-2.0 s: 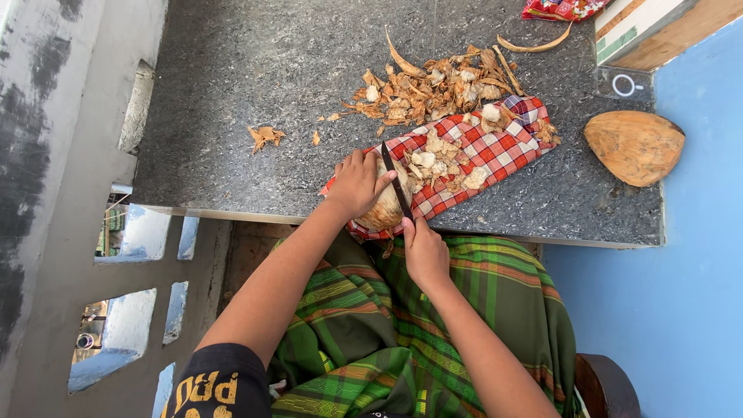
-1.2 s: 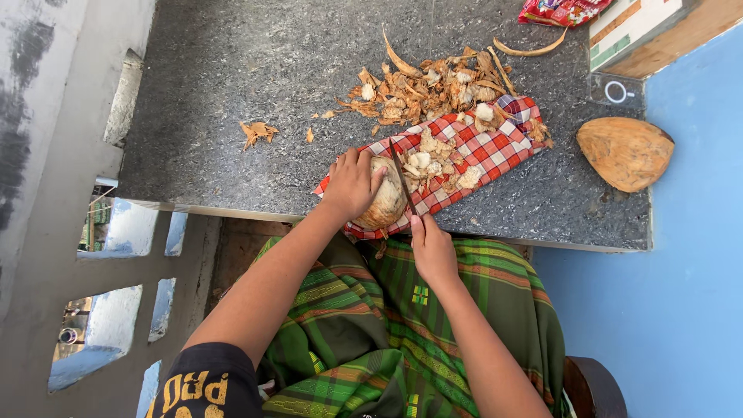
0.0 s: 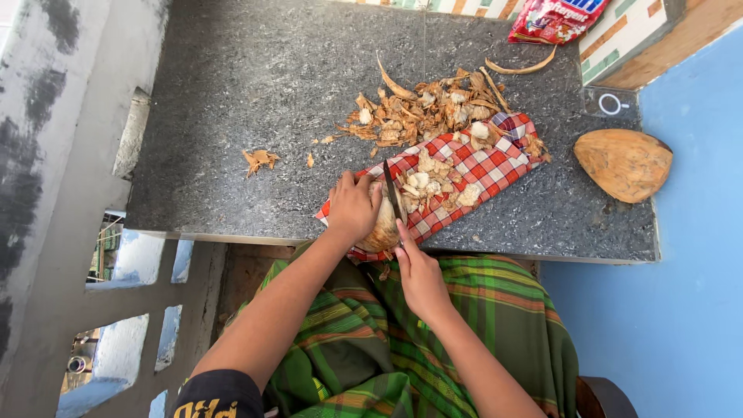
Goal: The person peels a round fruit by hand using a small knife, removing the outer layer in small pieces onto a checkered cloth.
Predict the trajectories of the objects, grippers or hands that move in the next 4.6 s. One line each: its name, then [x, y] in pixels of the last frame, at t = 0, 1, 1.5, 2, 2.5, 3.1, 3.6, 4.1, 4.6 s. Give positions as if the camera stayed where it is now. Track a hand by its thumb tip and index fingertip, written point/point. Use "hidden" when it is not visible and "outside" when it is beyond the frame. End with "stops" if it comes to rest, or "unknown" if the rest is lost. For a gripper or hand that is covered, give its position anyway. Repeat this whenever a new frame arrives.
black knife: [395, 201] [403, 209] [407, 210] [409, 193] [393, 212] [394, 207] [395, 200] [398, 191] [400, 191]
right hand: [395, 246]/[398, 212] [408, 242]/[409, 215] [413, 237]/[410, 215] [417, 223]/[414, 201] [401, 254]/[403, 225] [404, 241]/[405, 218] [404, 233]/[406, 212] [405, 222]/[403, 200] [413, 218]/[409, 203]

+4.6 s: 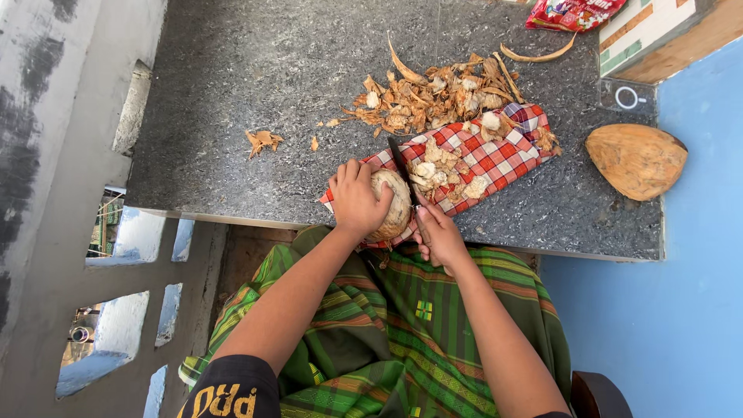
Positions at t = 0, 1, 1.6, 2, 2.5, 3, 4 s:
pale partly peeled coconut piece: [390, 207] [411, 193] [408, 175] [416, 181] [427, 186] [437, 198] [411, 183]
black knife: [407, 182] [433, 175] [446, 170] [438, 178] [443, 177] [444, 178] [441, 191]
left hand: [386, 185]/[374, 170] [400, 227]/[413, 155] [421, 183]/[392, 136] [433, 203]/[404, 159] [436, 210]/[418, 165] [442, 224]/[433, 170] [425, 194]/[397, 164]
right hand: [420, 210]/[416, 195] [434, 213]/[425, 215] [438, 205]/[434, 217] [450, 216]/[456, 213] [450, 204]/[457, 213] [459, 208]/[461, 234] [456, 228]/[453, 253]

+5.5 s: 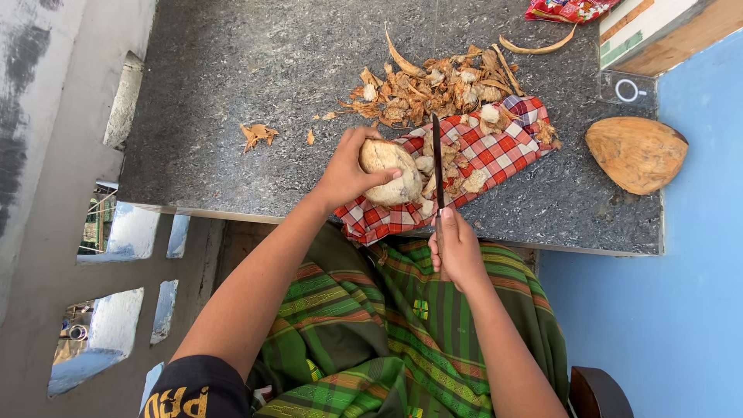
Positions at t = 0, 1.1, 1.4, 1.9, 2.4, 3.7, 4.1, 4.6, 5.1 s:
pale partly peeled coconut piece: [390, 171] [381, 173] [382, 178] [375, 190] [385, 180] [407, 182] [425, 175] [424, 172] [426, 179]
black knife: [439, 174] [452, 156] [437, 161] [416, 177] [422, 169] [424, 169] [453, 164] [441, 174] [456, 156]
left hand: [399, 176]/[379, 140] [387, 152]/[364, 137] [386, 156]/[364, 141] [389, 191]/[376, 148] [394, 196]/[400, 136] [401, 186]/[398, 148] [426, 203]/[409, 146] [423, 198]/[413, 147] [425, 210]/[416, 152]
right hand: [448, 210]/[433, 227] [442, 208]/[423, 215] [438, 206]/[421, 217] [420, 210]/[403, 219] [411, 214]/[402, 209] [430, 207]/[420, 216] [449, 203]/[436, 211] [442, 190]/[429, 211] [456, 187]/[440, 214]

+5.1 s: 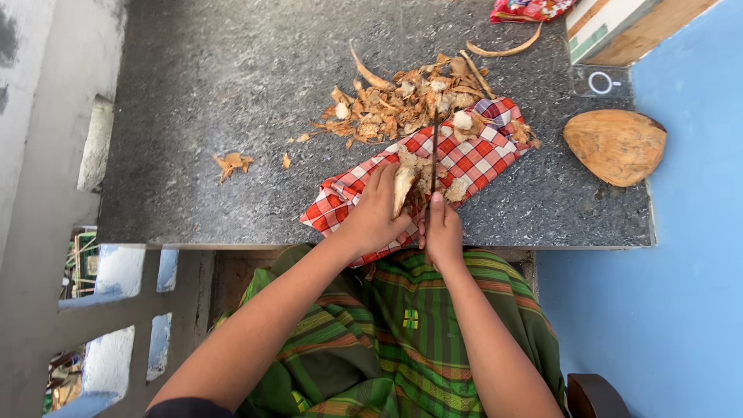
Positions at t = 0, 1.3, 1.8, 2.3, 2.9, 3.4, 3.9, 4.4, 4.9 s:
pale partly peeled coconut piece: [405, 188] [387, 198] stops
black knife: [434, 163] [387, 198] [381, 219] [366, 194] [374, 187] [385, 170] [383, 202] [379, 192] [384, 186]
left hand: [406, 218]/[393, 162] [390, 235]/[353, 167] [392, 230]/[354, 165] [387, 230]/[354, 170] [394, 227]/[355, 169] stops
right hand: [436, 194]/[424, 221] [405, 222]/[414, 220] [397, 248]/[418, 260] [383, 219]/[406, 227] [391, 213]/[414, 223] [399, 195]/[418, 210] [402, 229]/[409, 240] [392, 218]/[411, 232] [397, 210]/[414, 224]

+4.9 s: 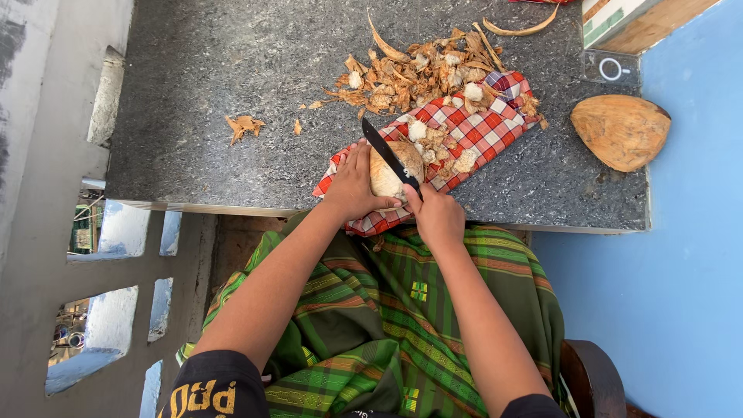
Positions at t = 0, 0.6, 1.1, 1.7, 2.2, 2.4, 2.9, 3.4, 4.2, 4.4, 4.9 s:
black knife: [394, 161] [395, 158] [424, 153] [397, 180] [387, 162] [389, 165] [392, 158] [396, 153] [392, 153] [398, 165] [390, 167]
right hand: [406, 186]/[422, 202] [407, 183]/[423, 203] [432, 171]/[433, 201] [413, 206]/[435, 223] [400, 185]/[425, 202] [405, 189]/[427, 207] [406, 182]/[428, 200] [410, 174]/[422, 200] [414, 178]/[430, 196] [419, 186]/[441, 206] [410, 187]/[434, 204]

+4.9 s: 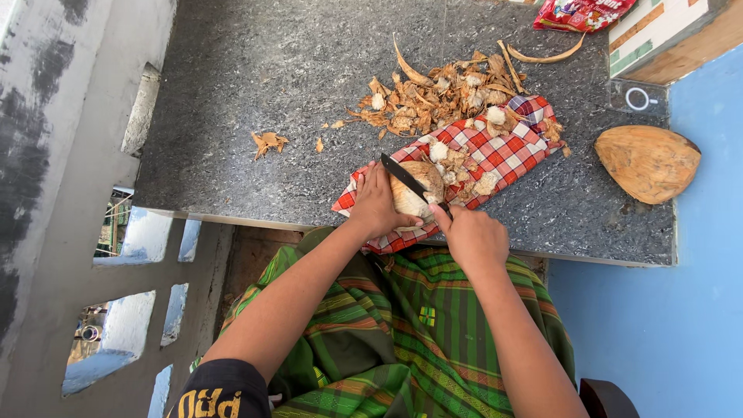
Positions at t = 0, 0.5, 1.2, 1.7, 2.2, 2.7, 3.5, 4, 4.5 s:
black knife: [413, 186] [407, 179] [413, 178] [416, 178] [409, 168] [421, 156] [416, 174] [422, 173] [424, 175]
right hand: [433, 207]/[456, 225] [423, 201]/[445, 222] [429, 199]/[449, 225] [434, 200]/[453, 227] [423, 188]/[445, 207] [432, 171]/[448, 194] [429, 198]/[442, 222] [435, 198]/[444, 218] [443, 200]/[453, 221]

